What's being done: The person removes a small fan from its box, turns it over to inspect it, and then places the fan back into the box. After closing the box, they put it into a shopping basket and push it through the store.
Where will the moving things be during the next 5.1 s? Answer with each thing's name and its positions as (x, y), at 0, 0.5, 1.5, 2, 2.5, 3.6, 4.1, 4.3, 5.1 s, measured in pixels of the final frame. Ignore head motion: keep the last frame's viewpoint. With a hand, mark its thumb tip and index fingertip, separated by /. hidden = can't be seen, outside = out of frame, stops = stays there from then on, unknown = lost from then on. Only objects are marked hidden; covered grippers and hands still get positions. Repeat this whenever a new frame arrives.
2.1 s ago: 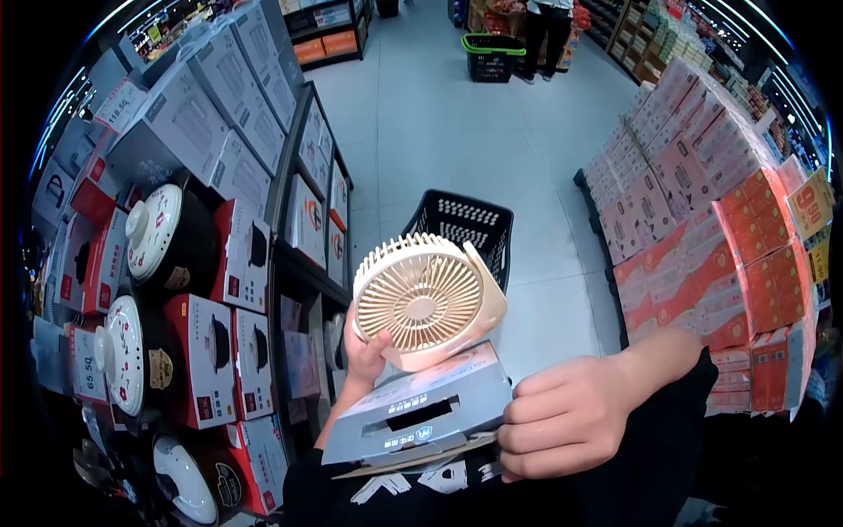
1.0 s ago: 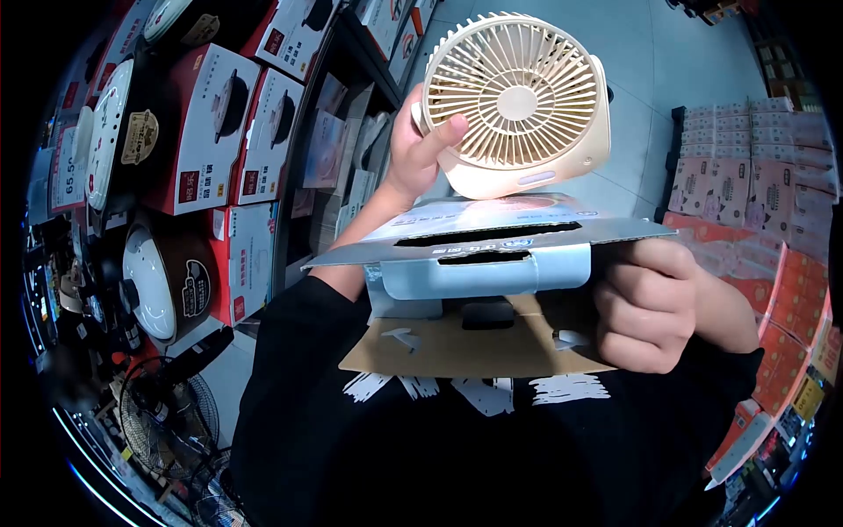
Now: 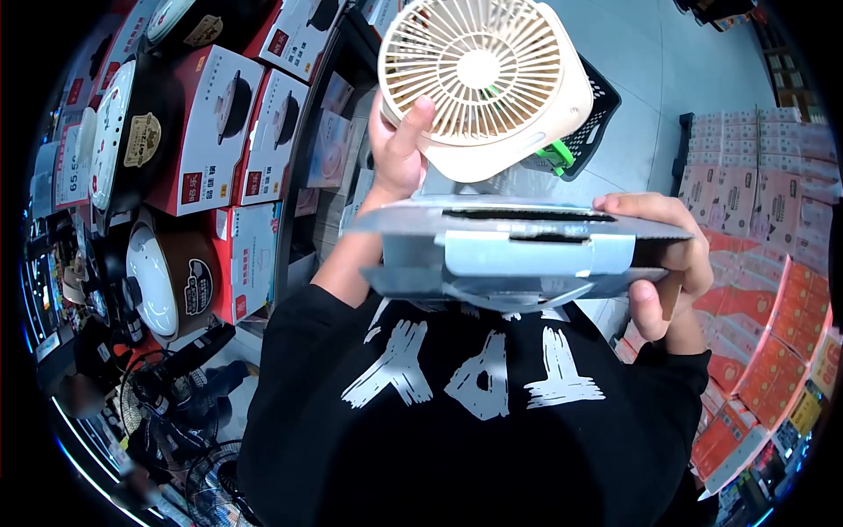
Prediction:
small beige fan: (482, 76) (228, 18) (476, 23) (509, 45) (510, 85) (512, 107) (500, 91) (500, 91) (273, 23)
cardboard fan box: (516, 253) (529, 176) (485, 163) (503, 168) (515, 223) (505, 240) (500, 240) (512, 232) (542, 165)
left hand: (423, 99)/(422, 69) (169, 103)/(207, 33) (447, 88)/(427, 63) (460, 113)/(447, 89) (469, 122)/(456, 102) (475, 123)/(463, 95) (471, 119)/(452, 95) (468, 124)/(449, 97) (233, 81)/(238, 45)
right hand: (635, 278)/(656, 254) (658, 201)/(644, 158) (643, 138)/(603, 90) (628, 151)/(636, 149) (614, 187)/(638, 135) (510, 346)/(420, 312) (618, 197)/(638, 136) (627, 165)/(637, 123) (640, 112)/(630, 102)

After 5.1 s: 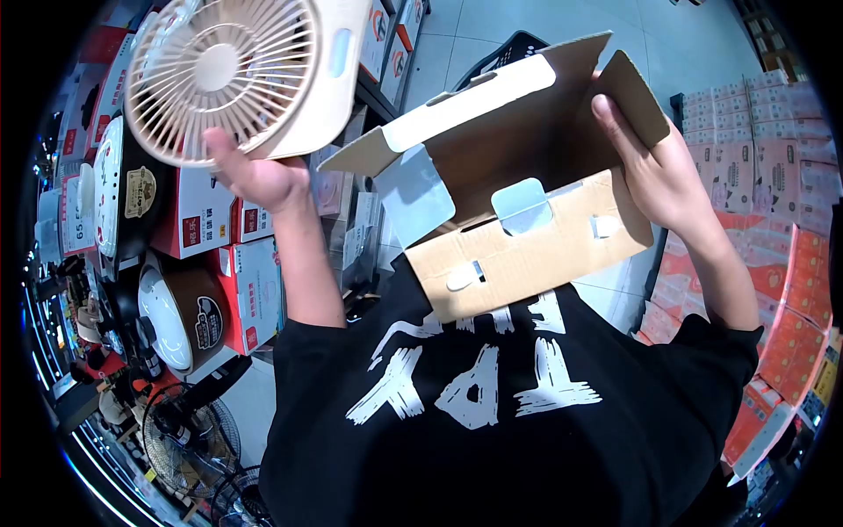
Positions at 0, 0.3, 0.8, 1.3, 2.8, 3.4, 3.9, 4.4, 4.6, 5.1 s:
small beige fan: (237, 76) (178, 139) (337, 80) (404, 73) (470, 66) (463, 58) (438, 62) (456, 66) (463, 73) (503, 97)
cardboard fan box: (507, 178) (501, 143) (509, 207) (518, 196) (533, 195) (526, 170) (530, 149) (529, 155) (531, 159) (529, 182)
left hand: (208, 138)/(211, 99) (156, 292)/(158, 148) (319, 202)/(316, 82) (378, 181)/(361, 85) (406, 108)/(436, 73) (381, 118)/(374, 58) (372, 130)/(349, 67) (375, 138)/(354, 68) (373, 144)/(360, 72) (448, 158)/(410, 88)
right hand: (600, 106)/(592, 96) (566, 77)/(561, 67) (548, 101)/(524, 78) (565, 89)/(548, 88) (591, 95)/(579, 87) (600, 110)/(587, 100) (615, 102)/(600, 85) (612, 96)/(598, 78) (617, 89)/(594, 91) (617, 92)/(595, 117)

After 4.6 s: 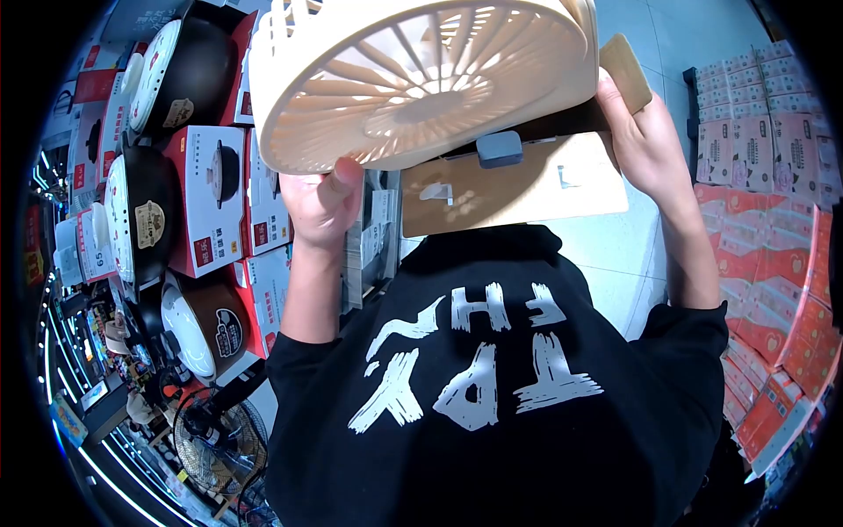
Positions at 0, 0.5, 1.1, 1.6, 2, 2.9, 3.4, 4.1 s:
small beige fan: (421, 82) (468, 101) (470, 144) (485, 183) (482, 180) (448, 156) (469, 159) hidden
cardboard fan box: (514, 161) (513, 185) (501, 202) (485, 207) (488, 203) (451, 195) (470, 176) (468, 183)
left hand: (332, 175)/(323, 96) (409, 177)/(375, 104) (433, 208)/(396, 138) (434, 213)/(425, 187) (387, 230)/(344, 175) (403, 216)/(366, 154) (409, 208)/(386, 144) (388, 181)/(382, 139)
right hand: (599, 73)/(579, 77) (600, 77)/(583, 106) (592, 103)/(573, 124) (580, 135)/(567, 150) (603, 135)/(590, 140) (585, 152)/(527, 110) (538, 142)/(541, 91) (545, 133)/(536, 97)

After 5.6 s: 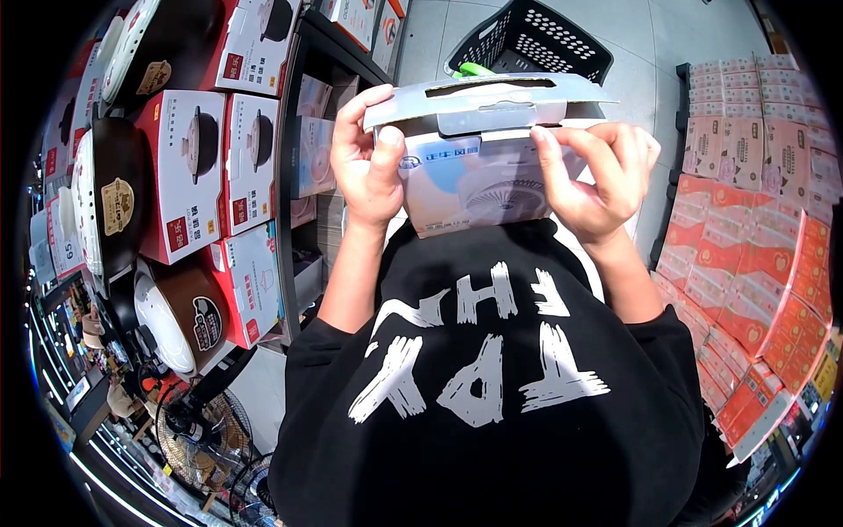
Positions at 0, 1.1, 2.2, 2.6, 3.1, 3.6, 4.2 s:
cardboard fan box: (485, 158) (480, 158) (462, 175) (470, 172) (481, 172) stops
left hand: (396, 132)/(381, 87) (377, 138)/(380, 93) (373, 155)/(372, 91) (362, 153)/(386, 91) (397, 110)/(409, 90) (399, 112)/(416, 90) (411, 119)/(425, 92)
right hand: (545, 134)/(563, 136) (513, 150)/(531, 157) (502, 144)/(471, 91) (501, 157)/(482, 112) (506, 121)/(498, 103) (511, 132)/(502, 112) (505, 120)/(504, 82)

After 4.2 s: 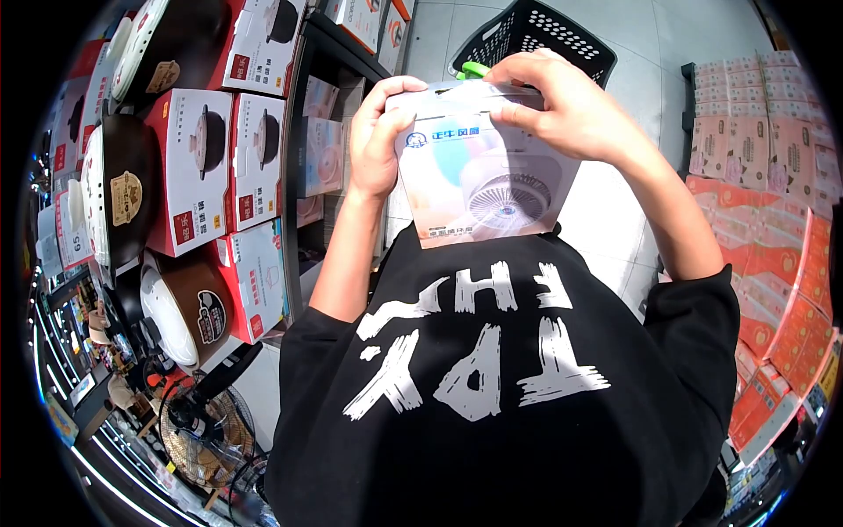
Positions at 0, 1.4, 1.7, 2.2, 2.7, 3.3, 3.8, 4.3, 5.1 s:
cardboard fan box: (482, 165) (574, 75) (581, 30) (535, 36) (524, 74) (514, 83) (524, 77) (524, 77) (506, 71)
black shopping basket with green handle: (540, 40) (540, 40) (540, 40) (540, 40) (540, 40) (540, 40) (540, 40) outside outside
left hand: (408, 112)/(423, 87) (379, 105)/(393, 85) (374, 132)/(383, 127) (392, 83)/(395, 84) (372, 116)/(370, 121) (460, 77)/(444, 69) (495, 72)/(506, 55) (533, 46)/(532, 44) (471, 42)/(469, 40)
right hand: (501, 112)/(500, 76) (615, 26)/(634, 27) outside (551, 37)/(558, 35) (533, 81)/(541, 86) (510, 102)/(514, 104) (517, 109)/(522, 113) (574, 37)/(575, 62) (498, 56)/(518, 72)

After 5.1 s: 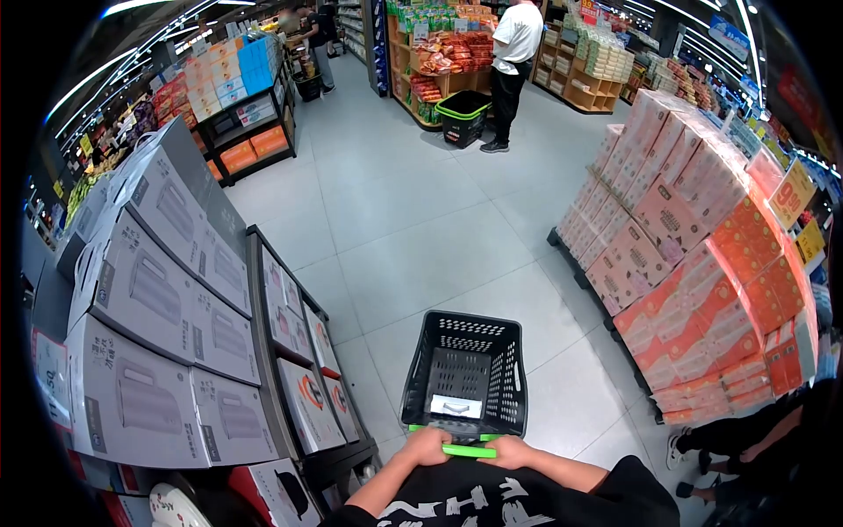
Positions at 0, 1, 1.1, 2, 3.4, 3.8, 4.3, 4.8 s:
cardboard fan box: (456, 407) (452, 386) (450, 381) (425, 314) (369, 233) (354, 221) (341, 220) (335, 208)
black shopping basket with green handle: (465, 375) (453, 352) (449, 346) (412, 275) (347, 203) (331, 195) (321, 198) (312, 190)
left hand: (449, 453)/(444, 449) (456, 426)/(447, 423) (454, 417)/(446, 415) (433, 311)/(421, 308) (362, 192)/(354, 191) (347, 176)/(340, 176) (340, 165)/(336, 169) (330, 143)/(328, 151)
right hand: (478, 463)/(493, 457) (487, 420)/(491, 414) (486, 410)/(489, 405) (458, 296)/(459, 292) (376, 185)/(381, 182) (359, 168)/(363, 165) (350, 157)/(351, 155) (336, 142)/(337, 140)

